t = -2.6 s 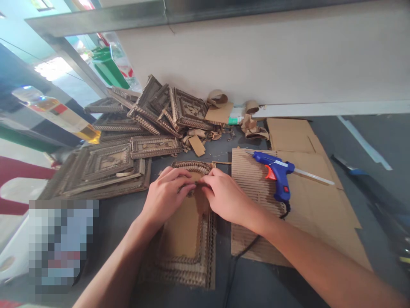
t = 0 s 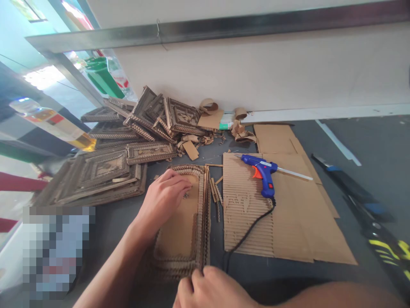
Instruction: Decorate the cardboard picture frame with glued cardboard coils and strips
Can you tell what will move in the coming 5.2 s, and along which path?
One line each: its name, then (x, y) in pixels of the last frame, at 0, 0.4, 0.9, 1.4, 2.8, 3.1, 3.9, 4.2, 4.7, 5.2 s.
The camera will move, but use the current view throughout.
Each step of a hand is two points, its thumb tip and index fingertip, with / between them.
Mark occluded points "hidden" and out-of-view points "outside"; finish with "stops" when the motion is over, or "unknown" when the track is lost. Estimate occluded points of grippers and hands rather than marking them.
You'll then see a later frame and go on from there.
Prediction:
right hand: outside/(185, 306) (172, 292)/(183, 282) (171, 296)/(185, 283) (174, 290)/(187, 282) (174, 287)/(184, 279) (174, 284)/(184, 279) (172, 285)/(182, 282) (175, 282)/(185, 282) (194, 280)/(199, 277) (187, 283)/(196, 279)

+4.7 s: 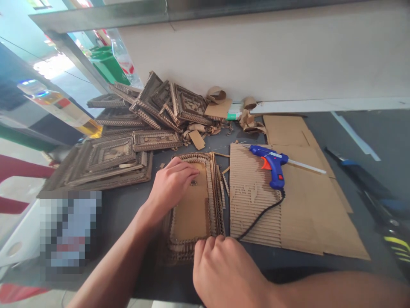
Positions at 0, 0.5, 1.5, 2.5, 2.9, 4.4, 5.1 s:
left hand: (195, 173)/(198, 174) (196, 174)/(199, 175) (198, 177)/(199, 178) (186, 174)/(196, 173) (187, 177)/(197, 178) (180, 181)/(200, 175) (184, 177)/(198, 169)
right hand: (198, 264)/(204, 262) (191, 267)/(200, 263) (196, 264)/(204, 267) (213, 200)/(215, 205) (205, 187)/(205, 187) (199, 197)/(202, 187) (208, 226)/(203, 211)

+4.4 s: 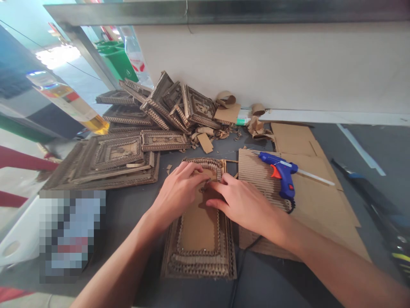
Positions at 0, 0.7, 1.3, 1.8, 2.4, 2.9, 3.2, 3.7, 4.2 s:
blue hot glue gun: (282, 169) (282, 169) (281, 165) (281, 169) (291, 167) (291, 165) (292, 165) (293, 168) (293, 168)
small cardboard strip: hidden hidden hidden hidden hidden hidden (237, 159) (227, 167) (218, 164)
left hand: (188, 184)/(209, 179) (193, 180)/(207, 172) (197, 176)/(203, 168) (201, 177)/(209, 170) (239, 182)/(236, 175) (233, 173)/(234, 177) (225, 160)/(225, 166) (223, 168)/(214, 176) (203, 168)/(195, 177)
right hand: (208, 201)/(210, 191) (224, 234)/(218, 218) (286, 172)/(286, 177) (275, 184)/(290, 183) (291, 180)/(297, 179) (292, 175)/(298, 174) (295, 173)/(296, 173) (269, 180)/(260, 172) (218, 164)/(225, 156)

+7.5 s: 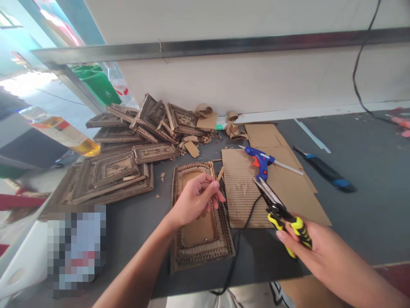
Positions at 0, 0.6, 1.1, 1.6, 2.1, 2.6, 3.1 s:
yellow and black snips: (282, 215) (290, 235) (264, 187) (243, 174) (263, 210) (255, 215) (251, 212)
small cardboard strip: (220, 175) (222, 177) (239, 223) (229, 220) (225, 180) (233, 197) hidden
left hand: (223, 182)/(216, 190) (225, 184)/(218, 192) (235, 231)/(230, 236) (228, 230)/(222, 237) (223, 187)/(219, 200) (240, 201)/(230, 212) (239, 199)/(231, 209)
right hand: (277, 229)/(287, 243) (290, 260)/(286, 256) (251, 211)/(252, 228) (241, 196)/(251, 211) (272, 235)/(275, 243) (261, 236)/(267, 252) (252, 236)/(246, 232)

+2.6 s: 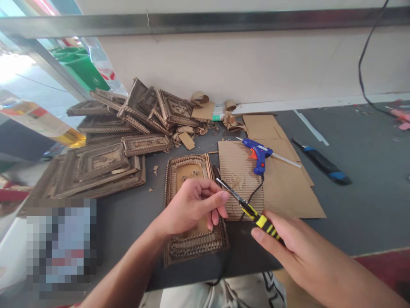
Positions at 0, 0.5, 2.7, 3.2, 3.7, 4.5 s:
blue hot glue gun: (259, 151) (259, 151) (259, 151) (259, 151) (259, 151) (247, 146)
yellow and black snips: (250, 211) (249, 210) hidden hidden (334, 198) (334, 198)
left hand: (235, 196)/(225, 207) (234, 193)/(226, 204) (189, 168)/(191, 161) (188, 169)/(191, 168) (183, 170)/(189, 172) (184, 169)/(191, 172)
right hand: (256, 232)/(262, 246) (247, 230)/(241, 226) unknown

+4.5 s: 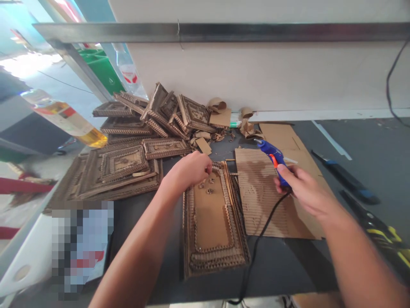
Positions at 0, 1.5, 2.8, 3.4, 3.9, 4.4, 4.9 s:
blue hot glue gun: (275, 157) (222, 156) (220, 157) (222, 155) (220, 155) stops
left hand: (202, 175)/(209, 178) (182, 165)/(182, 168) (205, 162)/(194, 172) (201, 166)/(198, 162) (193, 172)/(195, 175) stops
right hand: (276, 165)/(277, 175) (226, 165)/(232, 161) (229, 165)/(231, 160) (232, 162)/(233, 160) (233, 163)/(233, 160) (239, 161)/(232, 158) (239, 161)/(227, 152)

